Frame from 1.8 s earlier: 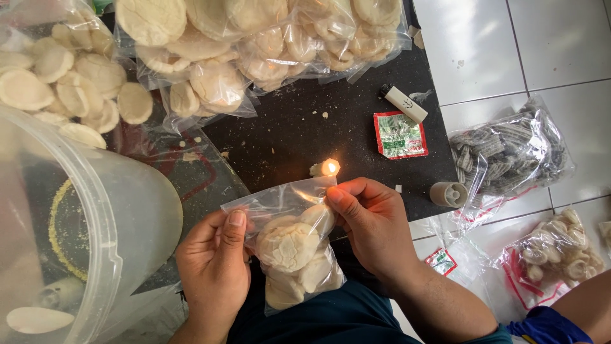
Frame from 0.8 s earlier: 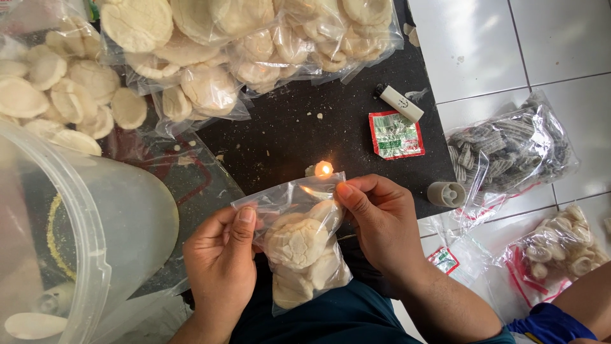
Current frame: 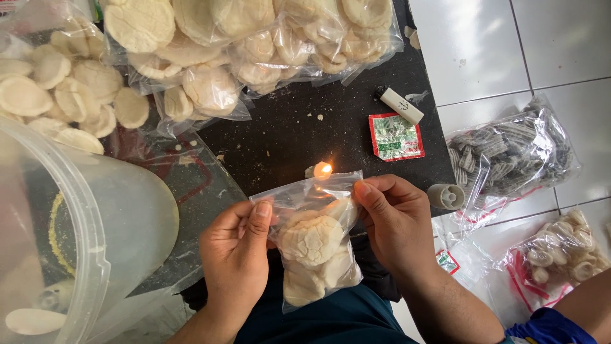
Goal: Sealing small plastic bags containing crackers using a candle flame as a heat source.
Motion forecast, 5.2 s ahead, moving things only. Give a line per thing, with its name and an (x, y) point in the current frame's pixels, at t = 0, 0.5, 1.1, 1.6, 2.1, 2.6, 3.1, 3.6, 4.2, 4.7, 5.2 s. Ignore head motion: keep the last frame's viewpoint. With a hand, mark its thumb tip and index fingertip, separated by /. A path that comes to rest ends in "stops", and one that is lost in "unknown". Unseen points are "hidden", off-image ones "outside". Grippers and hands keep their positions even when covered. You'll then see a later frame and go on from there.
small clear plastic bag of round crackers: (313, 240) (315, 241) (325, 240) (314, 242) (324, 240) (336, 237) (348, 236) (363, 239) (373, 240) (369, 241) (353, 241)
left hand: (264, 211)/(273, 208) (266, 212)/(276, 211) (278, 206)/(287, 213) (263, 209)/(273, 214) (277, 205)/(285, 208) (290, 200)/(298, 207) (304, 194)/(314, 205) (316, 193)/(325, 204) (331, 189)/(340, 205) (325, 187)/(335, 203) (307, 190)/(319, 203)
right hand: (363, 185)/(358, 191) (364, 185)/(361, 192) (374, 184)/(371, 191) (361, 183)/(357, 191) (374, 184)/(372, 191) (388, 183)/(387, 187) (401, 182)/(399, 188) (418, 186)/(417, 191) (434, 190)/(436, 195) (429, 190)/(430, 195) (411, 187)/(414, 190)

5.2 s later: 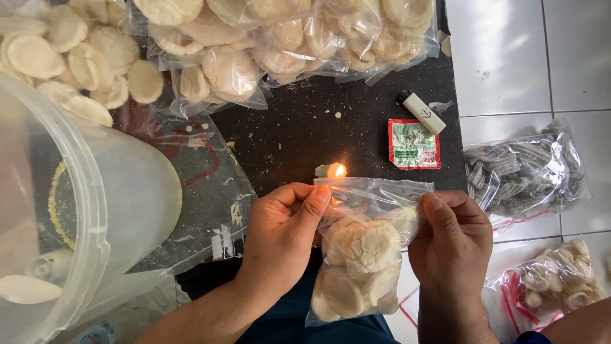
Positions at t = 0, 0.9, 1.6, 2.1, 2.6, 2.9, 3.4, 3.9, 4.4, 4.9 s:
small clear plastic bag of round crackers: (365, 248) (321, 247) (302, 253) (292, 254) (325, 257) (335, 265) (322, 263) (319, 272) (335, 286) (339, 298)
left hand: (326, 191)/(336, 205) (276, 197)/(286, 213) (245, 208)/(255, 225) (229, 215)/(238, 229) (278, 229)/(286, 224) (298, 244)/(309, 241) (288, 232)/(296, 227) (292, 243)/(303, 234) (322, 261)/(325, 255) (338, 280)/(335, 274)
right hand: (430, 200)/(433, 203) (383, 192)/(380, 199) (360, 192)/(354, 200) (343, 191)/(338, 203) (385, 225)/(380, 215) (395, 241)/(389, 218) (374, 241)/(366, 216) (368, 250)/(360, 253) (349, 267)/(355, 268) (341, 272)/(341, 273)

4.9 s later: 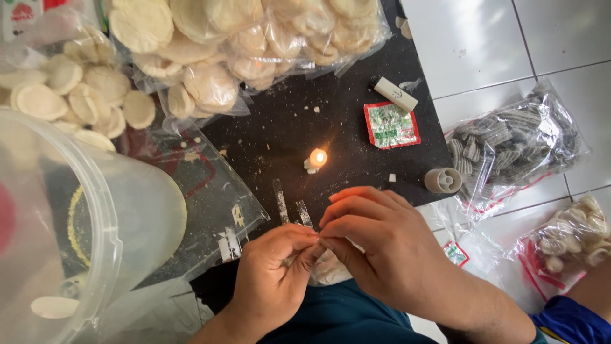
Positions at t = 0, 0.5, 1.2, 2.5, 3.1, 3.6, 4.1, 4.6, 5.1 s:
small clear plastic bag of round crackers: (327, 265) (325, 267) (324, 239) (327, 228) (322, 227) (322, 224) (328, 223) (322, 228) (309, 233)
left hand: (324, 250)/(324, 247) (313, 235)/(315, 238) (277, 229)/(300, 192) (299, 204)/(320, 197) (293, 197)/(314, 194) (288, 191)/(312, 201) (288, 190)/(288, 228) (281, 191)/(311, 193) (266, 199)/(296, 200)
right hand: (322, 238)/(326, 242) (331, 245)/(334, 222) (357, 190)/(356, 200) (355, 182)/(344, 187) (360, 181)/(353, 180) (368, 175)/(368, 177) (374, 171)/(373, 175) (365, 171)/(365, 176) (352, 172)/(351, 183)

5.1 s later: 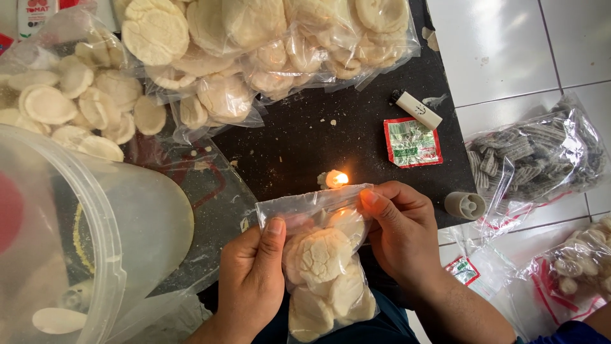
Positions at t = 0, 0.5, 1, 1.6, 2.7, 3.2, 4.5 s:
small clear plastic bag of round crackers: (321, 260) (320, 259) (313, 261) (303, 263) (329, 263) (359, 250) (383, 252)
left hand: (278, 223)/(309, 223) (277, 225)/(305, 223) (269, 224)/(296, 224) (255, 231)/(285, 227) (295, 228)/(321, 231) (323, 222)/(343, 213) (338, 208)/(357, 211)
right hand: (369, 195)/(367, 206) (367, 193)/(365, 205) (358, 191)/(358, 204) (346, 192)/(346, 212) (376, 212)/(371, 203) (391, 203)/(387, 207) (427, 199)/(426, 218)

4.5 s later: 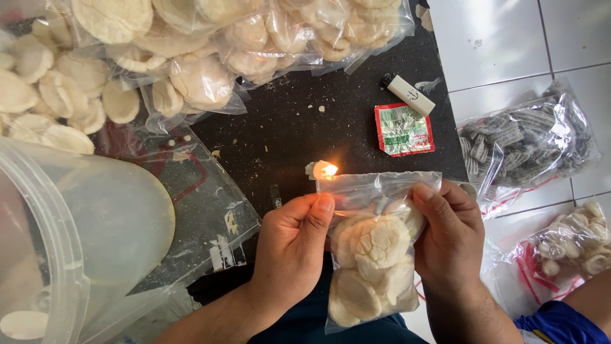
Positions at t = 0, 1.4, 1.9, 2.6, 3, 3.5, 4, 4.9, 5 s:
small clear plastic bag of round crackers: (374, 247) (350, 252) (346, 246) (326, 249) (306, 252) (274, 276) (318, 287) (329, 331) (329, 333)
left hand: (326, 203)/(348, 204) (299, 210)/(326, 213) (297, 210)/(322, 213) (272, 215)/(300, 220) (249, 221)/(278, 223) (205, 253)/(228, 252) (280, 295)/(295, 248) (299, 321)/(281, 259) (300, 331)/(275, 263)
right hand: (420, 190)/(419, 210) (392, 191)/(386, 206) (389, 190)/(383, 206) (366, 192)/(361, 205) (342, 192)/(335, 205) (304, 215)/(303, 242) (370, 258)/(367, 268) (353, 320)/(348, 314) (355, 326)/(348, 314)

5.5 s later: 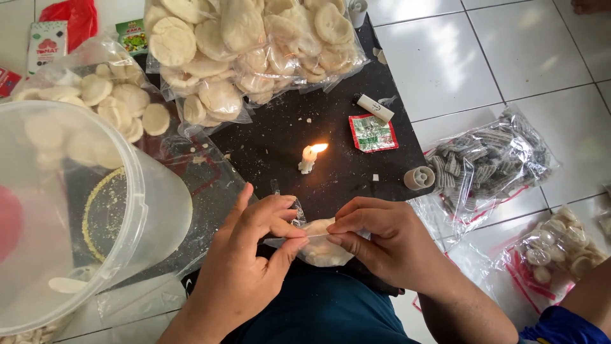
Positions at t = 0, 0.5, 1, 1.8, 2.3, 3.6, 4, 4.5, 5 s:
small clear plastic bag of round crackers: (320, 243) (309, 234) (296, 245) (299, 264) (309, 250) (275, 252) (277, 247) (306, 244) (305, 235)
white lighter with anchor logo: (373, 107) (373, 107) (373, 107) (373, 107) (373, 107) (373, 41) (357, 46) stops
left hand: (302, 242)/(293, 204) (290, 231)/(286, 178) (276, 237)/(290, 229) (265, 231)/(281, 224) (286, 241)/(301, 253) (243, 238)/(263, 238) (243, 233)/(260, 219) (276, 225)/(303, 217) (275, 200)/(293, 196)
right hand: (333, 238)/(330, 234) (334, 212)/(330, 212) (325, 234)/(317, 228) (348, 251)/(329, 207) (352, 204)/(336, 209) (375, 52)/(378, 52) (380, 56)/(381, 54) (341, 218)/(337, 200) (341, 183)/(332, 198)

